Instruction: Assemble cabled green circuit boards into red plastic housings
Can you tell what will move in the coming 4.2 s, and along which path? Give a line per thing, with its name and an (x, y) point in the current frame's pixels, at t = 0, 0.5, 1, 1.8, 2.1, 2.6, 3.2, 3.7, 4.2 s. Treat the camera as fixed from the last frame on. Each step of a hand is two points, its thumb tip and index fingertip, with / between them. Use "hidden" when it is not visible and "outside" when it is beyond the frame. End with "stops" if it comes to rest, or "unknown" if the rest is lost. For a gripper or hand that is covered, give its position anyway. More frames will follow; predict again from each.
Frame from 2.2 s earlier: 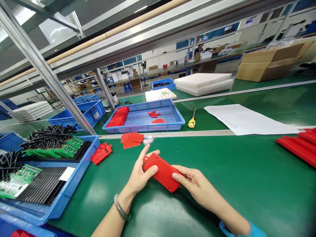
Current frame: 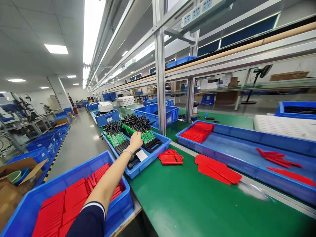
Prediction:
green circuit board with cables: hidden (114, 135) (162, 117) outside outside outside outside outside outside
green circuit board with cables: hidden (121, 137) (175, 125) outside outside outside outside outside outside
left hand: (145, 139)/(144, 134) (126, 134)/(125, 130) (161, 127)/(154, 125) outside outside outside outside outside outside

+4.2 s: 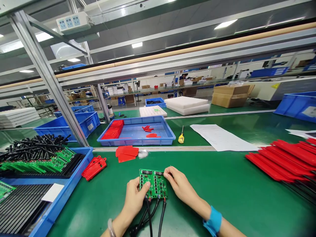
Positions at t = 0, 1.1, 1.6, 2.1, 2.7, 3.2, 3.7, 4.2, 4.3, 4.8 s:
green circuit board with cables: (146, 184) (139, 175) (138, 174) (138, 173) (135, 172) (137, 172) (133, 178) (97, 192) stops
green circuit board with cables: (160, 184) (149, 175) (145, 174) (144, 173) (147, 169) (150, 169) (152, 176) (163, 162) (169, 157) (165, 161)
red plastic housing: (95, 167) (95, 167) (95, 167) (95, 167) (95, 167) (95, 167) (95, 167) (99, 165) (100, 164) (137, 166)
left hand: (151, 181)/(150, 189) (143, 173)/(144, 176) (143, 172)/(144, 176) (142, 172)/(143, 177) (138, 167)/(140, 169) (136, 166)/(143, 170) (131, 172)/(134, 181) (99, 173)/(97, 163) (102, 170)/(99, 157) (139, 159)/(140, 160)
right hand: (166, 172)/(166, 179) (142, 164)/(140, 164) unknown

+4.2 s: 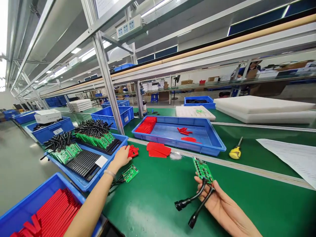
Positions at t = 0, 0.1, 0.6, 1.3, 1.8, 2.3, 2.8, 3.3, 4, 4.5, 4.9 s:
green circuit board with cables: (203, 170) (213, 168) (207, 170) (182, 183) (183, 186) (184, 190) (172, 178) (173, 180) stops
red plastic housing: (132, 152) (133, 152) (169, 165) (178, 180) (182, 183) (183, 187) (170, 176) (171, 177) (173, 177) stops
left hand: (132, 159)/(131, 150) (134, 157)/(133, 146) (172, 158)/(173, 160) (182, 174)/(171, 159) (184, 176)/(178, 162) (188, 187)/(190, 170) (174, 174)/(170, 161) (175, 175)/(171, 161) (174, 173)/(173, 161) (176, 175)/(174, 161) (177, 175)/(175, 161)
right hand: (206, 181)/(204, 179) (216, 179)/(211, 179) (223, 178)/(204, 172) (188, 201)/(185, 181) (193, 192)/(185, 189) (191, 192)/(190, 209) (188, 198)/(185, 201) (184, 196)/(188, 213) (193, 195)/(190, 194) (189, 192)/(192, 207) (189, 193)/(193, 209)

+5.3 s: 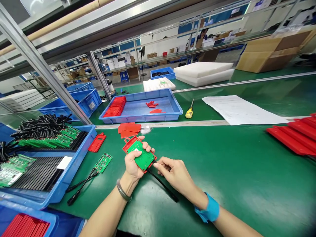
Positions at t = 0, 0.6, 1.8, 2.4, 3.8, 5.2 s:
green circuit board with cables: (141, 156) (154, 150) (164, 161) (167, 165) (159, 158) (156, 157)
red plastic housing: (140, 154) (153, 149) (164, 159) (167, 163) (158, 157) (155, 155)
left hand: (142, 152)/(142, 138) (156, 152)/(158, 146) (166, 163)/(169, 157) (171, 168)/(171, 164) (162, 156)/(163, 151) (157, 152)/(159, 150)
right hand: (155, 164)/(157, 171) (159, 157)/(159, 158) (167, 149)/(160, 148) (166, 152)/(162, 149) (162, 162)/(156, 148) (157, 159)/(151, 154)

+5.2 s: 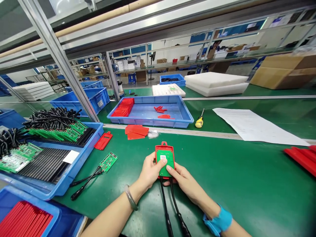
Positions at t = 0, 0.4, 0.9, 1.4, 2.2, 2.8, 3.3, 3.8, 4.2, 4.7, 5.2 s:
green circuit board with cables: (165, 163) (173, 161) (176, 161) (178, 160) (179, 164) (166, 156) (162, 153) (162, 155) (163, 155) (158, 155) (165, 159)
red plastic housing: (165, 161) (174, 159) (178, 160) (180, 158) (179, 162) (165, 156) (162, 151) (161, 153) (163, 153) (158, 154) (164, 158)
left hand: (168, 158)/(169, 156) (176, 167)/(169, 161) (179, 172)/(167, 167) (178, 170)/(169, 165) (182, 176)/(169, 171) (174, 165)/(170, 159) (171, 162)/(167, 156) (171, 162)/(166, 156) (172, 163)/(170, 158) (165, 156)/(165, 156) (172, 162)/(170, 160)
right hand: (167, 165)/(159, 159) (174, 159)/(167, 155) (172, 163)/(170, 159) (174, 163)/(172, 159) (171, 165)/(174, 163) (171, 164)/(170, 166) (170, 165)/(166, 159) (170, 165)/(168, 163) (170, 164)/(170, 166) (166, 169)/(165, 159) (168, 166)/(161, 161)

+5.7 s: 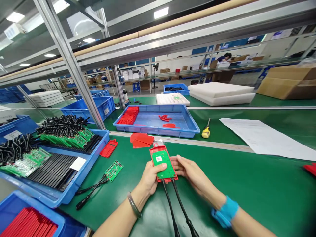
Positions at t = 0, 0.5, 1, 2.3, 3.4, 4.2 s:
green circuit board with cables: (163, 165) (167, 170) (168, 169) hidden hidden hidden
red plastic housing: (163, 163) (168, 169) (167, 168) (177, 176) (177, 175) (173, 172)
flat red plastic cover: (145, 140) (142, 137) (181, 148) (181, 178) (184, 180) (182, 170)
left hand: (169, 165)/(170, 163) (170, 166)/(172, 164) (170, 163)/(173, 163) (172, 168)/(179, 166) (174, 174)/(175, 172) (181, 193)/(190, 185)
right hand: (173, 157)/(165, 160) (143, 141)/(144, 140) (185, 148)/(184, 143) (184, 172)/(174, 173) (181, 183)/(181, 177) (190, 173)/(182, 181)

